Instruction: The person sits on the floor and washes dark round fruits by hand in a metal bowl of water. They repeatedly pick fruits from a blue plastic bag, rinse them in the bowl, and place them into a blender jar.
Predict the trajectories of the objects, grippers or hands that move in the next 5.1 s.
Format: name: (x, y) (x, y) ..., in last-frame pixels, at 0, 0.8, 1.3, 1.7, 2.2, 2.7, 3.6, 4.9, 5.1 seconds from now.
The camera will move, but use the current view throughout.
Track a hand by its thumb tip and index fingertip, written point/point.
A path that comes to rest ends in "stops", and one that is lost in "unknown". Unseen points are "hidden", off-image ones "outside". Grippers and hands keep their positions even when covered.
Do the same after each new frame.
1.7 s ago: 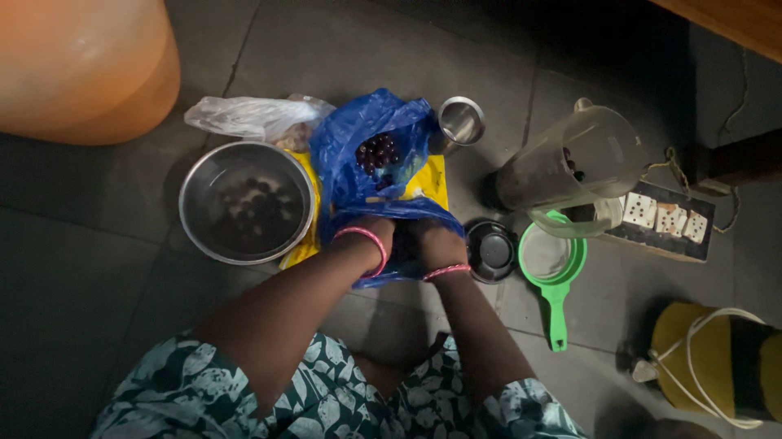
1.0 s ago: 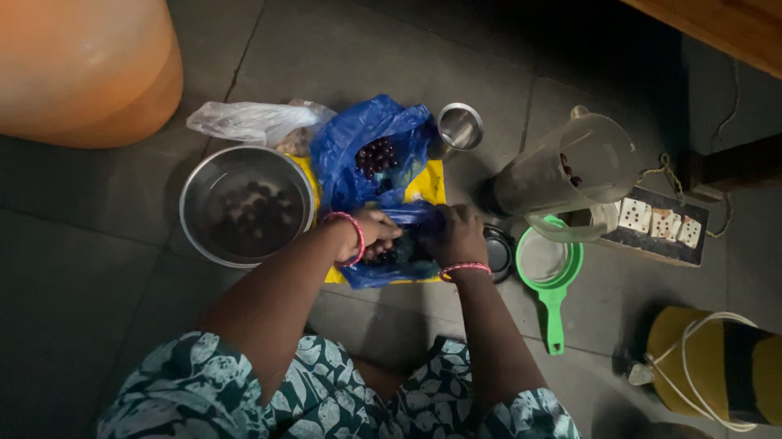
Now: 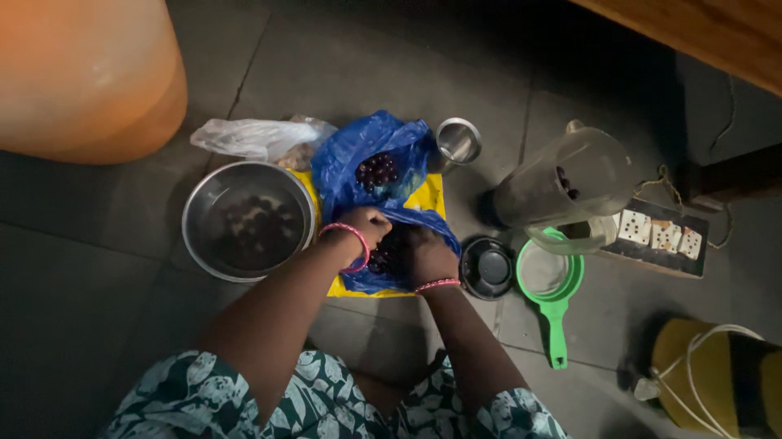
handful of dark round fruits: hidden (390, 238) (290, 208) hidden hidden hidden hidden hidden hidden
left hand: (391, 227)/(387, 227) (392, 201)/(400, 227) (304, 193)/(305, 193) (311, 171)/(302, 171) (370, 238)/(375, 218) (357, 274)/(375, 210) (349, 263)/(354, 250) (382, 222)/(381, 210) (398, 221)/(396, 233)
right hand: (411, 246)/(410, 236) (414, 234)/(414, 223) (438, 234)/(440, 228) (453, 239)/(457, 229) (443, 240)/(456, 221) (434, 235)/(430, 229) (375, 257)/(369, 242) (400, 263)/(401, 251) (401, 247)/(397, 233)

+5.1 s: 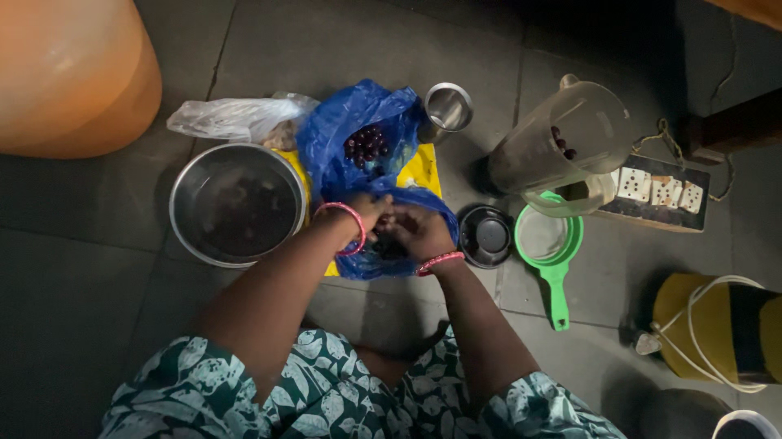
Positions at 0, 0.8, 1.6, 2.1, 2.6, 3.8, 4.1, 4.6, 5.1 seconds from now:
left hand: (390, 199)/(389, 212) (389, 196)/(393, 212) (377, 210)/(388, 187) (377, 219)/(383, 216) (376, 206)/(375, 210) (365, 254)/(362, 250) (362, 254)/(362, 250) (387, 222)/(394, 224) (391, 213)/(393, 218)
right hand: (394, 225)/(389, 211) (410, 214)/(411, 200) (432, 223)/(451, 194) (408, 244)/(412, 242) (406, 229)/(409, 221) (413, 240)/(408, 237) (394, 250)/(385, 242) (411, 245)/(406, 236) (407, 240)/(407, 229)

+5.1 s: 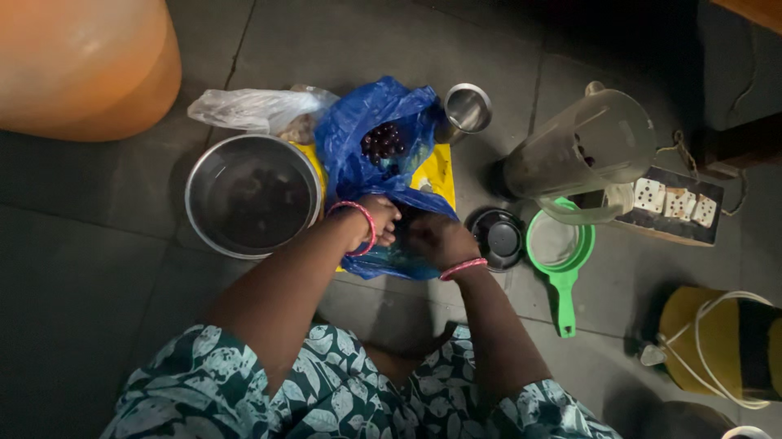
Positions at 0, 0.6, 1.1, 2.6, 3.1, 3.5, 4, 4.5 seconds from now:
handful of dark round fruits: (391, 226) (392, 210) hidden (382, 209) (391, 216) hidden hidden hidden
left hand: (398, 212)/(400, 217) (382, 218)/(394, 205) (388, 208)/(392, 186) (394, 185)/(395, 190) (411, 196)/(412, 203) (272, 191)/(274, 188) (393, 195)/(394, 186) (363, 205)/(377, 183)
right hand: (414, 240)/(414, 229) (433, 243)/(432, 241) (430, 231)/(426, 222) (411, 229)/(411, 216) (439, 206)/(431, 202) (431, 220)/(426, 216) (446, 228)/(464, 199) (454, 227)/(463, 202)

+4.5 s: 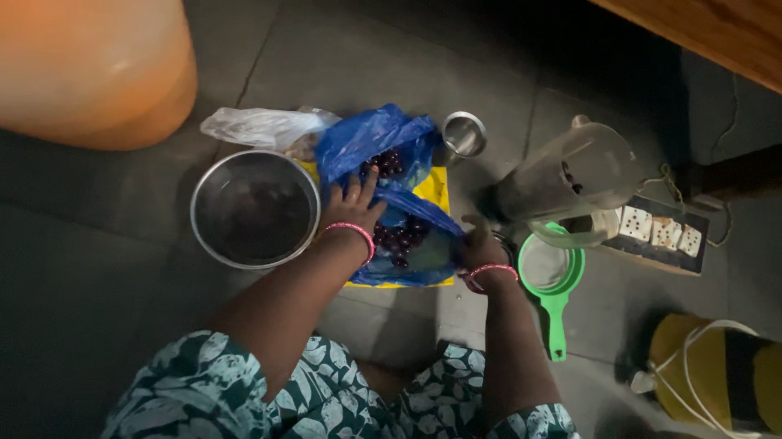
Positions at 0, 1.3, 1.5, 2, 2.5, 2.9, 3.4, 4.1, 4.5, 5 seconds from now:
left hand: (368, 220)/(383, 199) (408, 233)/(410, 238) (396, 228)/(393, 233) (398, 218)/(402, 210) (393, 220)/(399, 223) (379, 241)/(381, 239) (380, 223)/(380, 209) (381, 225)/(389, 204) (392, 268)/(405, 261) (373, 222)/(395, 201)
right hand: (456, 245)/(465, 222) (404, 236)/(414, 224) (402, 239)/(411, 229) (403, 241)/(407, 232) (427, 245)/(430, 245) (427, 253)/(426, 254) (435, 246)/(437, 243) (450, 268)/(458, 239) (449, 245)/(444, 239) (437, 238)/(435, 226)

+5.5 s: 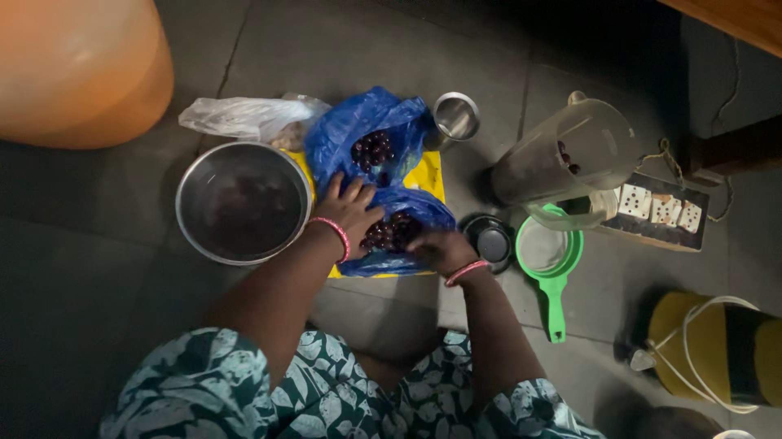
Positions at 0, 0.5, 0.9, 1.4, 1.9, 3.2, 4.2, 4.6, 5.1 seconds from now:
steel bowl: (243, 202) (243, 202) (243, 202) (243, 202) (243, 202) (245, 208) (561, 345) (689, 382) (752, 415)
blue plastic bag of fruits: (393, 233) (392, 237) (397, 234) (401, 234) (399, 239) (404, 251) stops
left hand: (361, 255)/(381, 208) (368, 227)/(372, 214) (369, 225)/(380, 214) (370, 233)/(368, 234) (372, 238)/(375, 229) (268, 174)/(259, 142) (445, 233)/(445, 208) (548, 244)/(530, 231) (604, 270)/(597, 255)
right hand: (420, 253)/(413, 248) (418, 244)/(412, 233) (420, 245)/(419, 230) (404, 255)/(401, 240) (404, 253)/(392, 241) (426, 229)/(422, 220) (489, 304)/(501, 240) (571, 379)/(577, 315) (612, 344)/(609, 314)

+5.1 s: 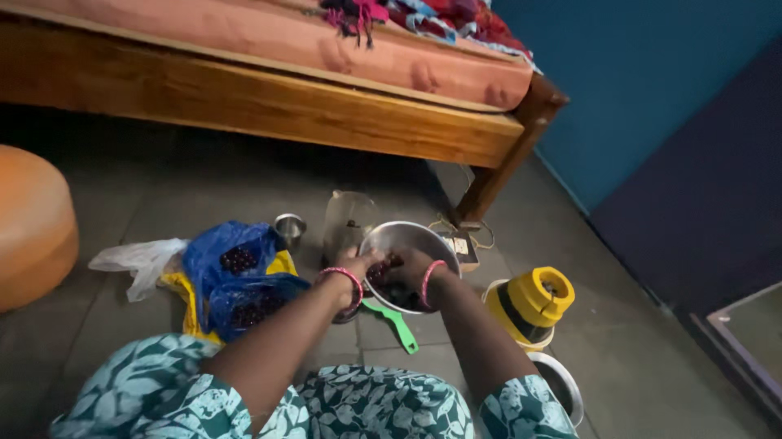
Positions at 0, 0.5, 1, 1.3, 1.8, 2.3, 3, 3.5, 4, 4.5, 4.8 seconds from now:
steel bowl: (409, 266) (366, 245) (326, 246) (327, 246) (322, 238) (308, 219) (308, 222) (316, 234) (324, 245) stops
left hand: (376, 252)/(378, 250) (333, 231)/(335, 230) (293, 232)/(294, 236) (295, 234)/(296, 235) (288, 226)/(288, 231) (275, 211)/(276, 215) (274, 216)/(275, 221) (281, 232)/(285, 225) (287, 245)/(291, 238) (289, 237)/(291, 231) (290, 233)/(292, 232)
right hand: (385, 281)/(380, 269) (339, 253)/(342, 231) (314, 271)/(310, 243) (301, 261)/(303, 242) (316, 234)/(311, 224) (282, 245)/(285, 217) (304, 231)/(292, 214) (282, 251)/(284, 232) (297, 263)/(308, 259) (307, 231)/(302, 229) (288, 253)/(288, 239)

